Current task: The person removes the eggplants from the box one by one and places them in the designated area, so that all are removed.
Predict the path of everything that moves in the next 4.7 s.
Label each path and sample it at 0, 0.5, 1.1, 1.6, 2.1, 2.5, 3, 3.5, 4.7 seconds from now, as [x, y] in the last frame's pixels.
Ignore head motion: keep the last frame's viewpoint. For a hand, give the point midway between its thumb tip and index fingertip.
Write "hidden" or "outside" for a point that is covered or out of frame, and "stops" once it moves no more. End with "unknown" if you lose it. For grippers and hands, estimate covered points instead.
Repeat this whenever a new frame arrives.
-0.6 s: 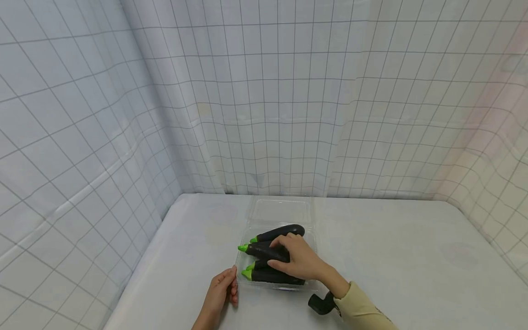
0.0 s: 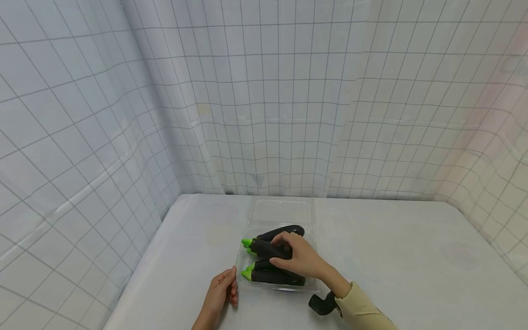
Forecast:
dark purple eggplant with green stem: [271, 249] [275, 247] [280, 244] [282, 243] [284, 241] [288, 240] [289, 240] [292, 239] [302, 232]
right hand: [262, 252] [264, 248] [267, 243] [270, 241] [274, 238] [277, 235] [279, 234] [281, 233] [293, 225]

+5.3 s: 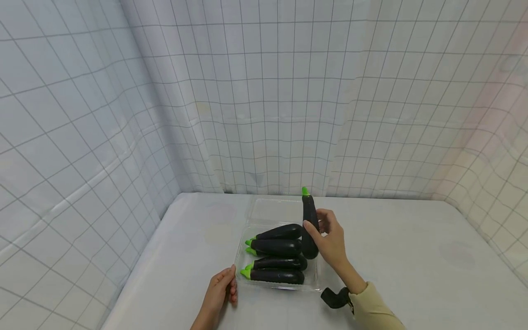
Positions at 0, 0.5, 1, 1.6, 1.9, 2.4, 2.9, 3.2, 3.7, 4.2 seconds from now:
dark purple eggplant with green stem: [310, 224] [315, 221] [321, 218] [325, 215] [326, 213] stops
right hand: [301, 218] [306, 215] [312, 212] [316, 208] [317, 206] [320, 206] [321, 208] stops

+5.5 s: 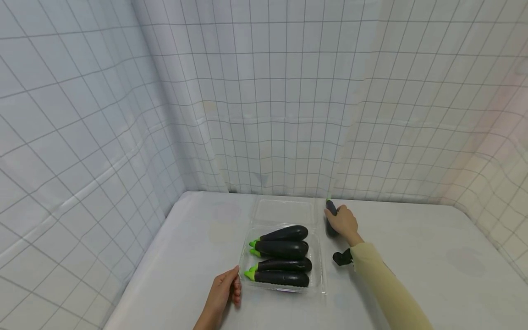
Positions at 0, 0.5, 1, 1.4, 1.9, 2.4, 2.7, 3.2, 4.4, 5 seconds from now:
right hand: [324, 211] [327, 210] [322, 206] [306, 200] [284, 208] [266, 230] [265, 238] [266, 244] [266, 248] [266, 249]

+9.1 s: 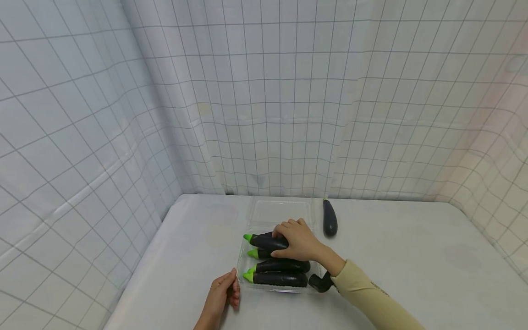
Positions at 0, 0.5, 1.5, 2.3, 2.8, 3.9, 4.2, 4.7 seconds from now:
dark purple eggplant with green stem: [276, 243] [275, 241] [273, 238] [273, 233] [276, 228] [293, 218] [299, 214] [310, 213]
right hand: [264, 246] [263, 244] [263, 241] [262, 234] [263, 228] [283, 216] [289, 213] [299, 209]

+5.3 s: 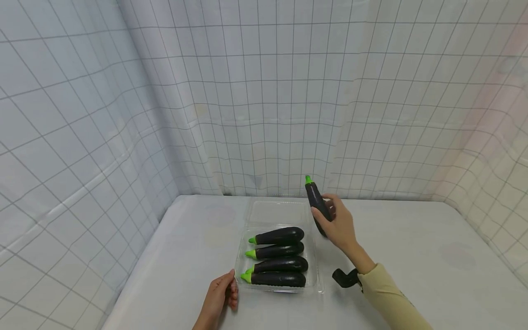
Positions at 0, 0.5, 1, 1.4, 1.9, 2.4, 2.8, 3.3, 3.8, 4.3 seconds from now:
dark purple eggplant with green stem: [319, 206] [329, 203] [334, 203] [339, 204] [342, 208] [342, 212] [341, 213] stops
right hand: [309, 203] [319, 199] [325, 199] [330, 198] [332, 201] [333, 204] stops

